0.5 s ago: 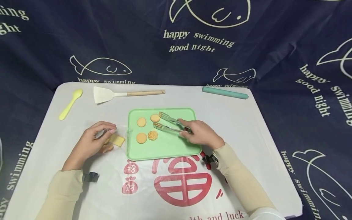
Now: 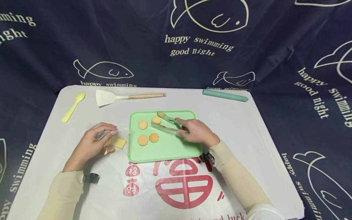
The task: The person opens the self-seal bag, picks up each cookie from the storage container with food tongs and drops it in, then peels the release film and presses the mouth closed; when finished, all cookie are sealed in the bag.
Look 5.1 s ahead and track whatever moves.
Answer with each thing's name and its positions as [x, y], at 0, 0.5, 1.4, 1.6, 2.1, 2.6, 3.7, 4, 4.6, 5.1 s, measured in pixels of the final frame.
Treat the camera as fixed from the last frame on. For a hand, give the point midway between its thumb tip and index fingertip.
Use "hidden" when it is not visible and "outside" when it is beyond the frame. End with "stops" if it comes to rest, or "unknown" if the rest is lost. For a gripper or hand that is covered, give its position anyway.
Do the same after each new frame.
metal food tongs: [171, 124] [171, 129] [180, 122] [177, 124] [171, 125] [170, 126] [148, 139] [144, 140] [137, 140] [133, 139]
plain round cookie: [156, 120] [154, 124] [157, 119] [157, 119] [155, 121] [155, 122] [130, 138] [127, 139] [122, 140] [121, 140]
right hand: [179, 126] [180, 130] [188, 125] [186, 126] [178, 127] [177, 127] [158, 141] [154, 141] [147, 140] [142, 139]

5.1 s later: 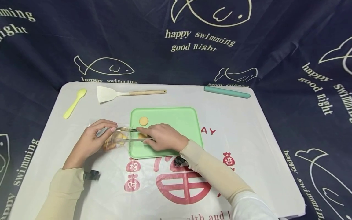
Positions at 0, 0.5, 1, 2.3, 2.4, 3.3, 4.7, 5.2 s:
metal food tongs: [134, 136] [144, 134] [171, 135] [174, 130] [174, 130] [174, 130] [173, 130] [163, 132]
swirl-patterned cookie: [155, 135] [155, 135] [155, 135] [157, 127] [157, 127] [158, 127] [157, 127] [145, 130]
right hand: [143, 136] [155, 136] [179, 137] [183, 133] [183, 133] [184, 133] [182, 133] [172, 136]

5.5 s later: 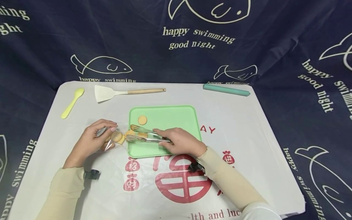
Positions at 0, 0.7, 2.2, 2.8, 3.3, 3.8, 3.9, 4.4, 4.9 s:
metal food tongs: [149, 136] [136, 137] [159, 137] [167, 131] [165, 133] [160, 134] stops
swirl-patterned cookie: [131, 134] [120, 137] hidden hidden hidden hidden hidden hidden hidden
right hand: [159, 138] [146, 138] [168, 138] [176, 134] [174, 135] [168, 136] stops

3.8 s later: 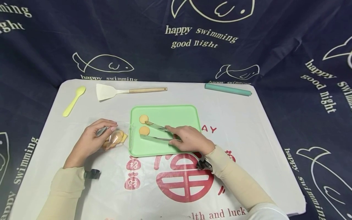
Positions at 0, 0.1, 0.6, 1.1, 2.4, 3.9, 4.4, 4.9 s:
metal food tongs: [161, 133] [160, 133] [160, 134] [161, 132] [156, 139] [135, 135] [126, 132] [132, 131]
plain round cookie: [144, 131] [144, 131] [144, 132] [143, 134] [140, 141] [117, 135] hidden hidden
right hand: [170, 135] [169, 136] [169, 136] [170, 135] [166, 141] [146, 137] [133, 135] [141, 134]

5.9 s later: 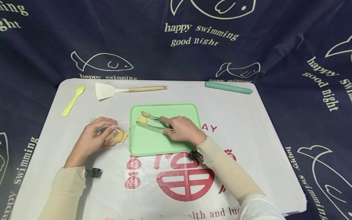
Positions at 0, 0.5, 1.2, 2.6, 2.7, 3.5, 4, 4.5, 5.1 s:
metal food tongs: [156, 123] [166, 121] [157, 123] [140, 132] [138, 133] [134, 134] [182, 126] [215, 126] [213, 129]
plain round cookie: [142, 120] [143, 121] [142, 120] [124, 132] [122, 132] [120, 133] hidden hidden hidden
right hand: [164, 124] [172, 123] [165, 125] [151, 135] [149, 135] [145, 135] [190, 133] [220, 127] [218, 131]

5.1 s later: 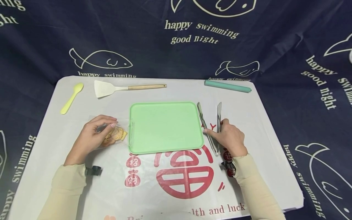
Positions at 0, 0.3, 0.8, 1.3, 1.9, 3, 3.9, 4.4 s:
clear self-seal bag of cookies: [115, 134] [115, 135] [115, 135] [114, 135] [115, 135] [119, 131] [121, 131] [122, 132]
left hand: [118, 124] [118, 124] [118, 124] [117, 125] [129, 119] [128, 112] [130, 115] [132, 116]
right hand: [218, 130] [221, 126] [176, 128] [123, 142] [120, 145] [128, 140] [131, 114] [136, 114]

